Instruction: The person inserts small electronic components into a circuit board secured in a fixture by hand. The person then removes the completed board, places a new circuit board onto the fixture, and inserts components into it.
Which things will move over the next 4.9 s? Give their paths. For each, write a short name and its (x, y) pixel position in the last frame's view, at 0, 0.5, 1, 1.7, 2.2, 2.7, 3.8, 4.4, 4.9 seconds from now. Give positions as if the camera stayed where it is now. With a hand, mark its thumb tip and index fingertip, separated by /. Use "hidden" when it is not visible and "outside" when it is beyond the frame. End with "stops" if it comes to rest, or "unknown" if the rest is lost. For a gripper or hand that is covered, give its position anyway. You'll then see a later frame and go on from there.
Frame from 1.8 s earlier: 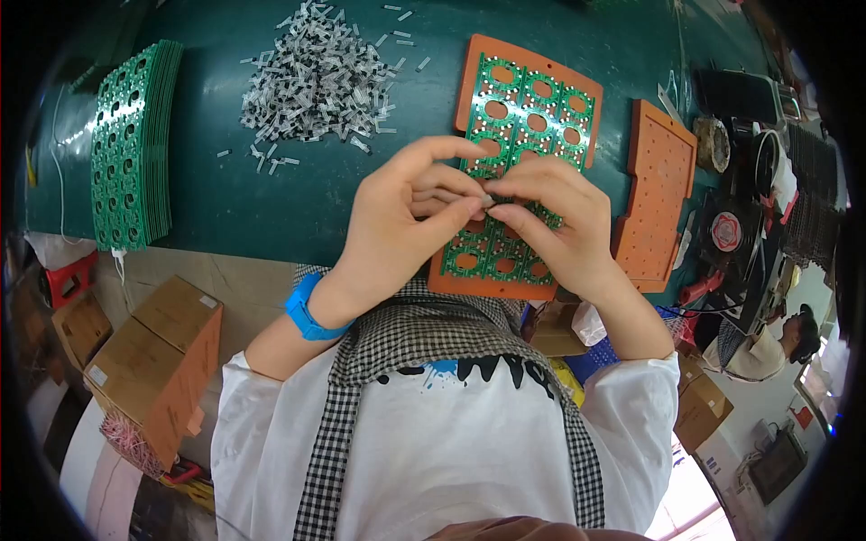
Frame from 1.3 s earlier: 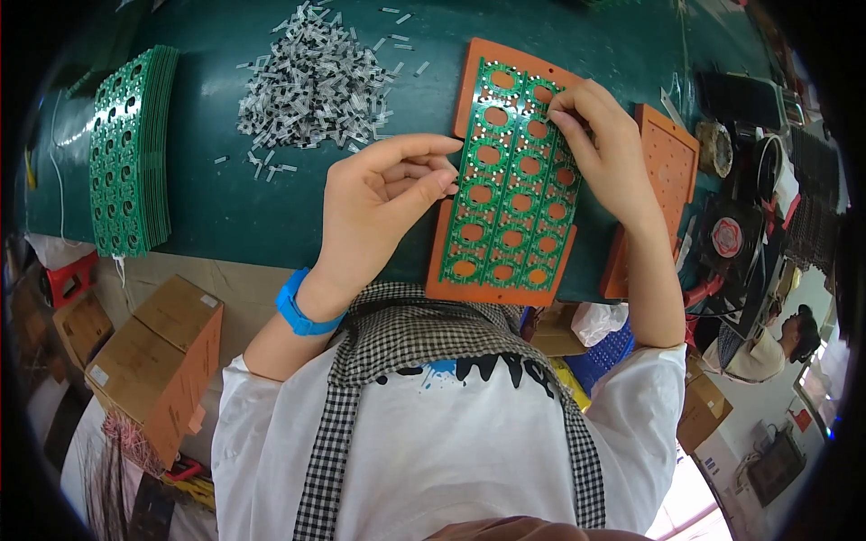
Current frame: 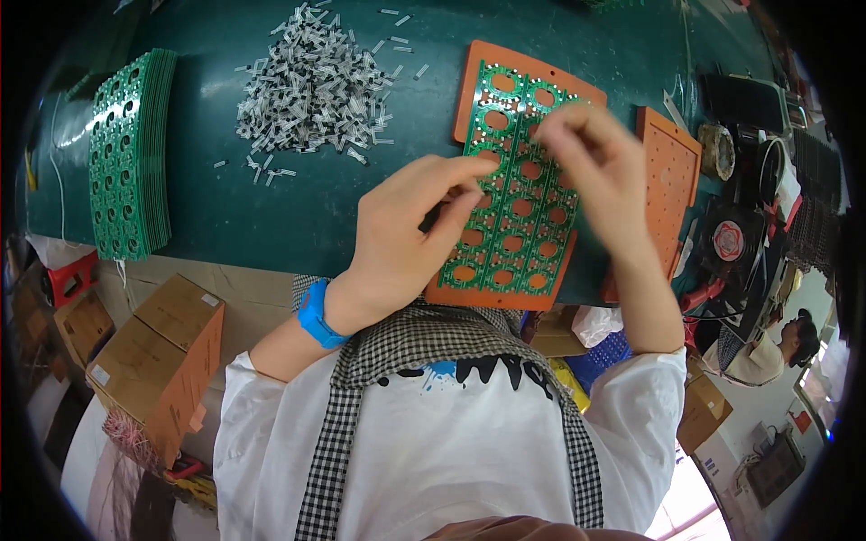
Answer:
small electronic component: (536, 137) (553, 81) hidden hidden hidden hidden hidden hidden hidden
small electronic component: hidden hidden (483, 189) (584, 98) (575, 105) hidden hidden hidden hidden
small electronic component: hidden hidden hidden hidden hidden (495, 216) (571, 137) hidden hidden
small electronic component: hidden hidden hidden hidden hidden hidden hidden (478, 209) (577, 160)
left hand: (467, 196)/(486, 165) (434, 166)/(449, 155) (466, 185)/(464, 137) (380, 151)/(372, 142) (395, 152)/(405, 138) (478, 206)/(486, 171) (351, 160)/(345, 154) (470, 209)/(465, 166) (460, 217)/(472, 198)
right hand: (545, 140)/(539, 129) (562, 81)/(563, 77) (505, 178)/(509, 151) (590, 99)/(595, 96) (585, 114)/(589, 97) (508, 223)/(514, 206) (583, 143)/(585, 127) (483, 228)/(478, 199) (587, 165)/(588, 162)

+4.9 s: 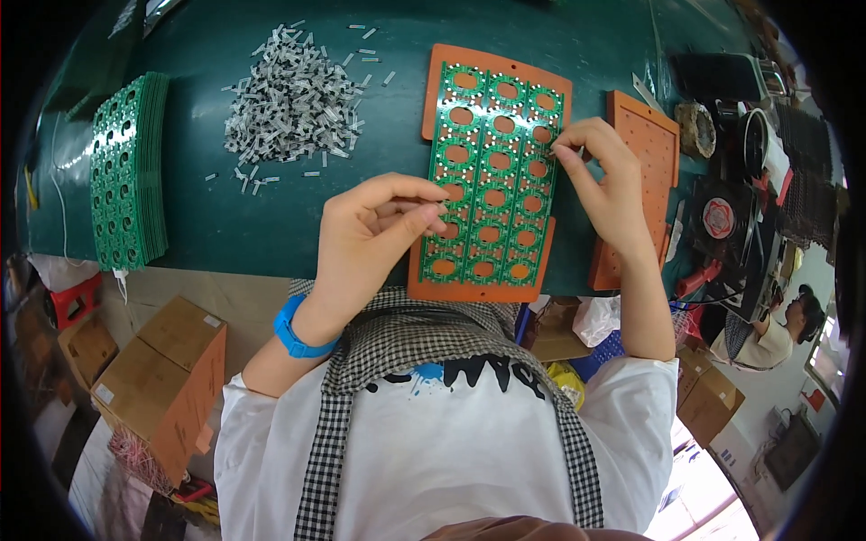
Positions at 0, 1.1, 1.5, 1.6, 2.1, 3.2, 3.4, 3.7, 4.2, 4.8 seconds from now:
small electronic component: hidden (476, 248) (541, 192) (541, 194) (542, 188) hidden hidden hidden hidden hidden
small electronic component: hidden hidden hidden hidden (347, 160) (478, 270) (530, 224) (534, 221) (526, 228) hidden
small electronic component: hidden hidden hidden hidden hidden hidden hidden hidden (318, 157) (481, 278)
left hand: (435, 213)/(445, 194) (463, 244)/(469, 193) (368, 181)/(367, 152) (338, 165)/(332, 146) (334, 161)/(337, 156) (476, 258)/(481, 219) (380, 201)/(361, 167) (312, 164)/(300, 161) (314, 167)/(311, 165) (477, 269)/(493, 239)
right hand: (559, 153)/(560, 150) (500, 248)/(500, 213) (552, 196)/(552, 190) (555, 191)/(556, 187) (551, 190)/(553, 184) (492, 283)/(489, 264) (537, 230)/(538, 224) (541, 222)/(546, 216) (537, 230)/(543, 224) (491, 285)/(495, 275)

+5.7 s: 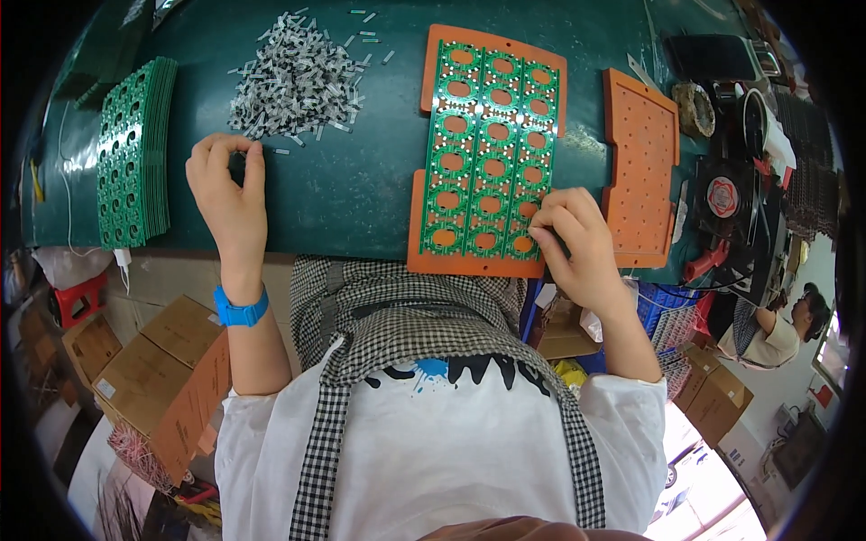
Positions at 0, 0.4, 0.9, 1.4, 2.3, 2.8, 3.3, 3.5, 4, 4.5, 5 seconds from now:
orange fixture plate: (494, 153) (494, 153) (495, 144) (557, 208) (491, 159) stops
green circuit board panel: (495, 150) (495, 150) (496, 142) (560, 206) (493, 158) stops
small electronic component: (257, 142) (255, 148) (348, 158) (439, 176) (501, 55) (493, 57) (490, 55) (493, 56) (489, 59) hidden hidden
small electronic component: hidden hidden hidden hidden hidden hidden (367, 111) (384, 115) (411, 127) (440, 153) (487, 79)
left hand: (256, 141)/(247, 142) (247, 150)/(247, 140) (473, 16)/(480, 8) (420, 176)/(426, 141) (354, 142)/(346, 113) (353, 127)/(347, 109) (358, 125)/(353, 111) (374, 128)/(375, 114) (399, 135)/(403, 100) (430, 153)/(434, 115) (425, 152)/(433, 141)
right hand: (538, 229)/(542, 224) (535, 242)/(539, 230) (496, 267)/(474, 279) (644, 129)/(620, 127) (510, 51)/(514, 53) (501, 55)/(506, 53) (499, 56)/(502, 52) (502, 54)/(506, 54) (500, 62)/(502, 54) (452, 159)/(450, 136) (502, 82)/(499, 73)

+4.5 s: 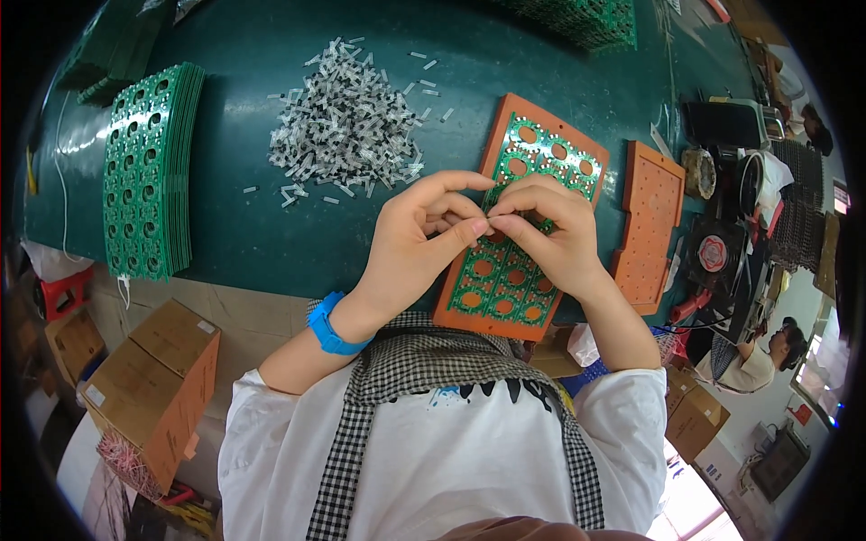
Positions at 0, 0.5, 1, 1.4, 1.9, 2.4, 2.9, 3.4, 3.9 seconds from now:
small electronic component: (487, 220) (529, 145) (523, 152) (519, 153) hidden hidden hidden hidden hidden
small electronic component: hidden hidden hidden (482, 223) (486, 229) (515, 185) (505, 188) hidden hidden
small electronic component: hidden hidden hidden hidden hidden hidden (479, 229) (504, 219) (502, 218)
left hand: (479, 221)/(484, 182) (470, 216)/(476, 204) (462, 209)/(474, 191) (467, 216)/(475, 192) (478, 228)/(489, 194) (470, 219)/(474, 206) (464, 216)/(463, 188) (420, 185)/(412, 165) (425, 198)/(422, 191)
right hand: (495, 226)/(497, 205) (542, 150)/(541, 141) (534, 154)/(537, 146) (528, 169)/(529, 152) (493, 232)/(500, 220) (519, 187)/(527, 181) (512, 202)/(518, 186) (510, 220)/(516, 214) (506, 222)/(516, 217)

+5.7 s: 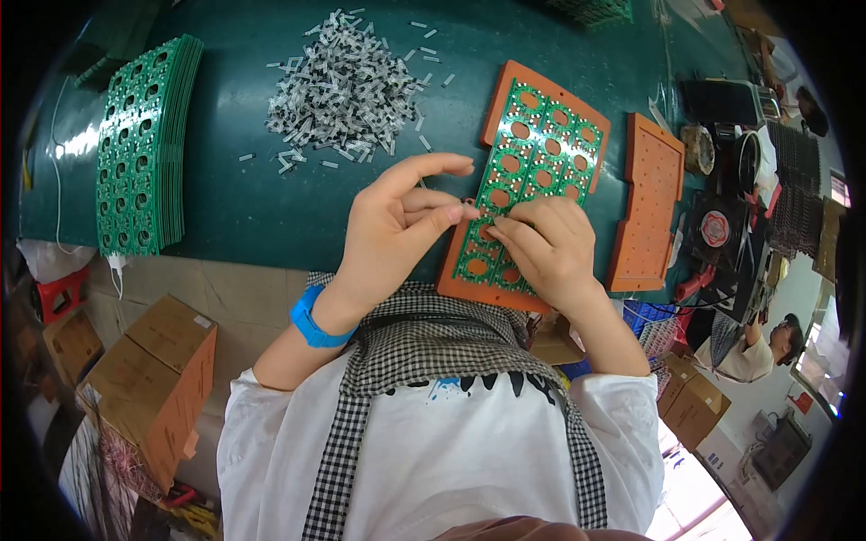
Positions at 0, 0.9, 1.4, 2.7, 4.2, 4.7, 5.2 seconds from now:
small electronic component: hidden hidden hidden hidden (506, 241) (532, 235) (546, 237)
left hand: (455, 209)/(462, 164) (444, 208)/(453, 177) (454, 226)/(459, 177) (477, 237)/(489, 204) (501, 227)/(505, 209) (509, 237)/(515, 222) (498, 237)/(499, 225)
right hand: (497, 237)/(508, 223) (495, 257)/(500, 250) (488, 269)/(493, 252) (513, 279)/(521, 261) (517, 257)/(529, 239) (531, 248)/(540, 241) (549, 242)/(553, 232)

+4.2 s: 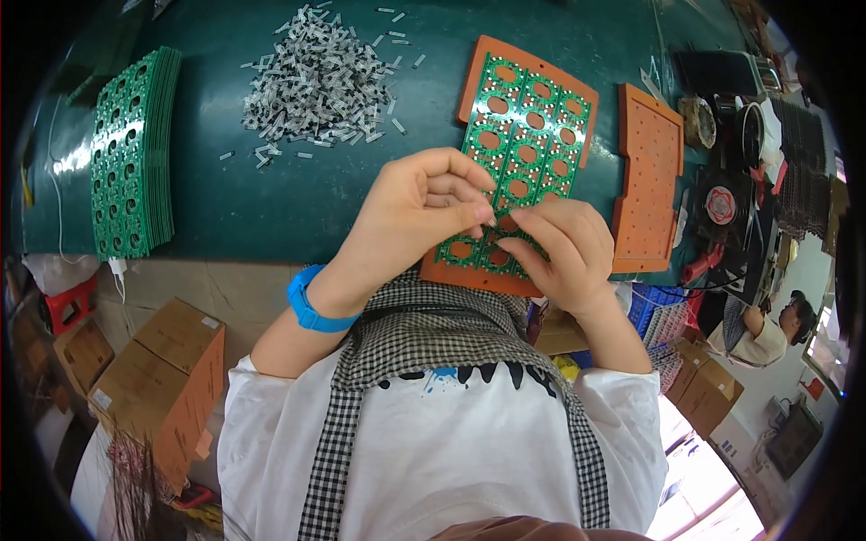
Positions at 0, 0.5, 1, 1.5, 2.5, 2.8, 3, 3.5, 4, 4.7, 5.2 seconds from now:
small electronic component: (491, 220) (520, 214) (535, 215) (527, 176) hidden hidden hidden hidden hidden hidden hidden
left hand: (485, 206)/(489, 187) (494, 217)/(500, 201) (481, 217)/(481, 204) (411, 135)/(405, 128) (391, 162)/(385, 126) (372, 147)/(366, 132) (370, 140)/(368, 131) (396, 147)/(386, 140) (409, 137)/(402, 126) (403, 136)/(411, 116) (424, 152)/(429, 135)
right hand: (506, 238)/(517, 218) (520, 228)/(529, 220) (538, 221)/(542, 210) (536, 178)/(543, 173) (547, 147)/(553, 144) (542, 145)/(550, 138) (540, 145)/(549, 140) (510, 169)/(511, 141) (502, 116)/(497, 111) (551, 110)/(556, 106) (550, 114)/(559, 110)

